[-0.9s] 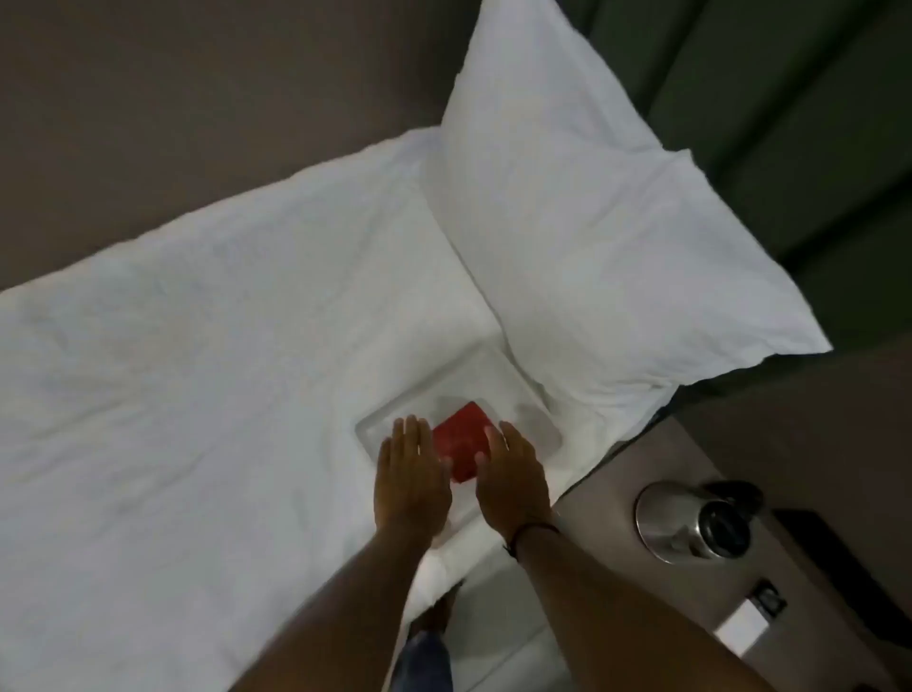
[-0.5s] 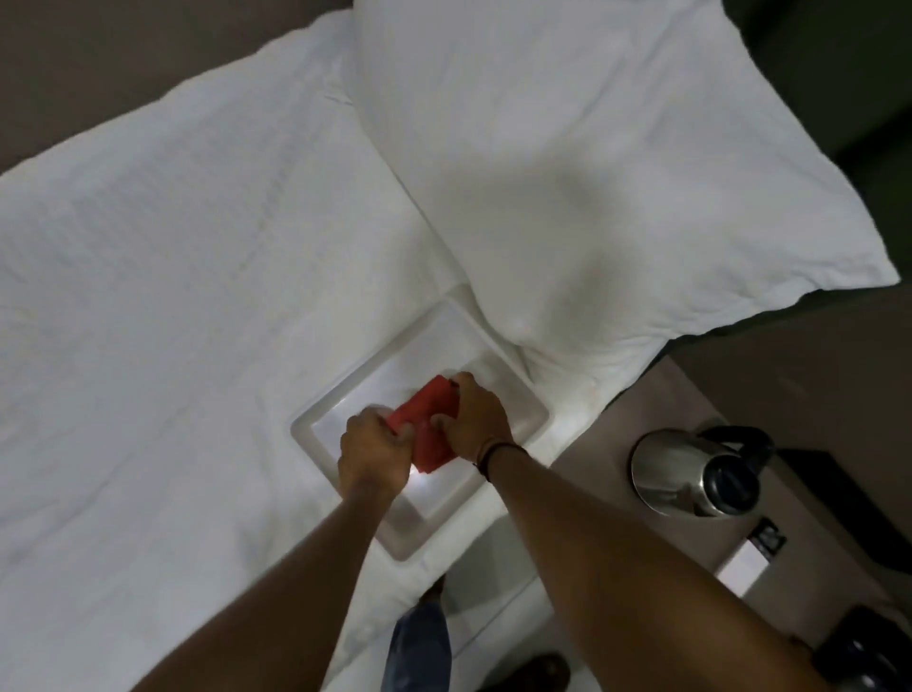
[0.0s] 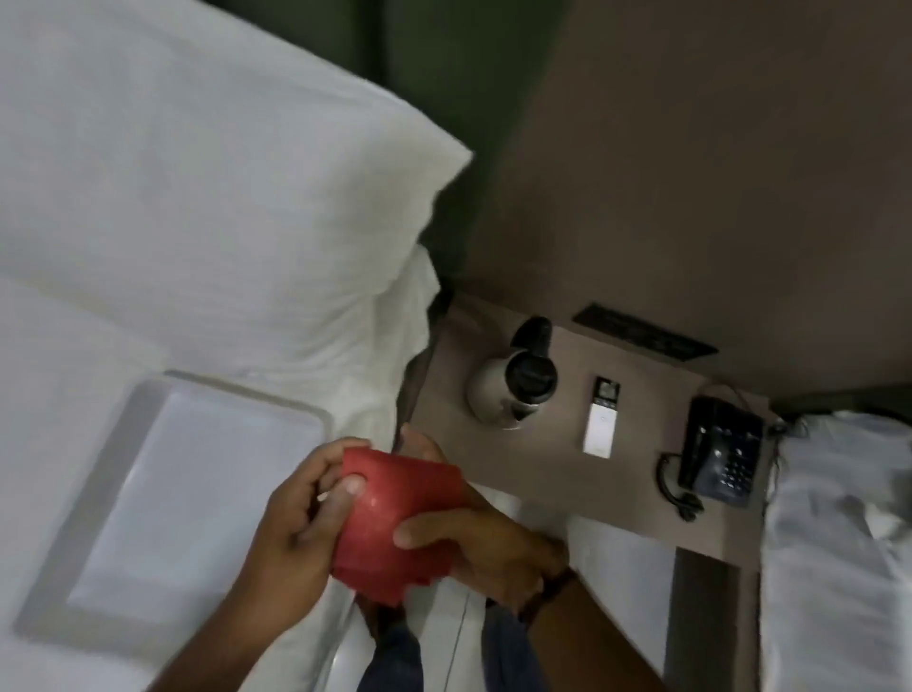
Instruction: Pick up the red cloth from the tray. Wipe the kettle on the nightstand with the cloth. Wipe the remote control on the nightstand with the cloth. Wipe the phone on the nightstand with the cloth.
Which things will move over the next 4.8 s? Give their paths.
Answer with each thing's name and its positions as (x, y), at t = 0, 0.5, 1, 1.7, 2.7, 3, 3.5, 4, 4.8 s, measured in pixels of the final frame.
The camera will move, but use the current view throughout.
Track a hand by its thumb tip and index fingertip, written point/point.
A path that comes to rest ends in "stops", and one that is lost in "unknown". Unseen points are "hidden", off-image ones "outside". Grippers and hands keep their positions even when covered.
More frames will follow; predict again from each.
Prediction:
red cloth: (396, 522) (622, 455) (563, 387) (548, 375) (654, 398) (611, 392) (619, 384) (654, 440) (720, 460)
left hand: (356, 477)/(371, 448) (573, 420)/(549, 357) (519, 426)/(532, 358) (512, 442)/(530, 362) (630, 466)/(578, 422) (607, 454)/(574, 422) (608, 455)/(573, 423) (611, 458)/(573, 423) (712, 486)/(688, 444)
right hand: (383, 542)/(390, 440) (622, 443)/(625, 426) (561, 385)/(563, 363) (552, 370)/(539, 364) (645, 402)/(649, 381) (603, 410)/(609, 374) (615, 399)/(621, 365) (653, 431)/(649, 421) (707, 472)/(718, 436)

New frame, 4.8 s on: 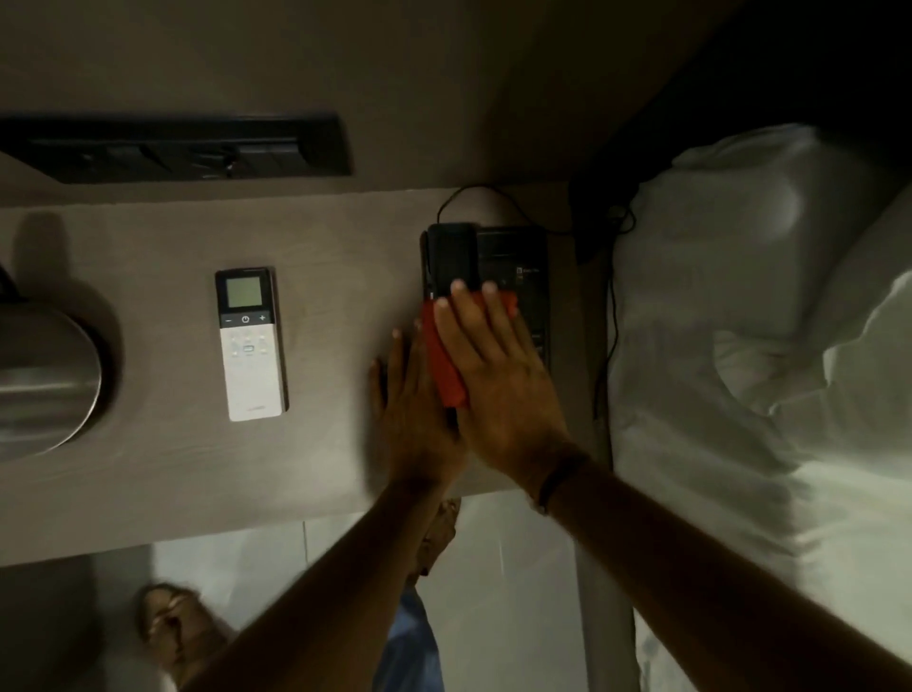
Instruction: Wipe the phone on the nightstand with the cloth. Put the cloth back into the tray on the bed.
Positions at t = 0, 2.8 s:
right hand: (441, 375)/(447, 301) outside

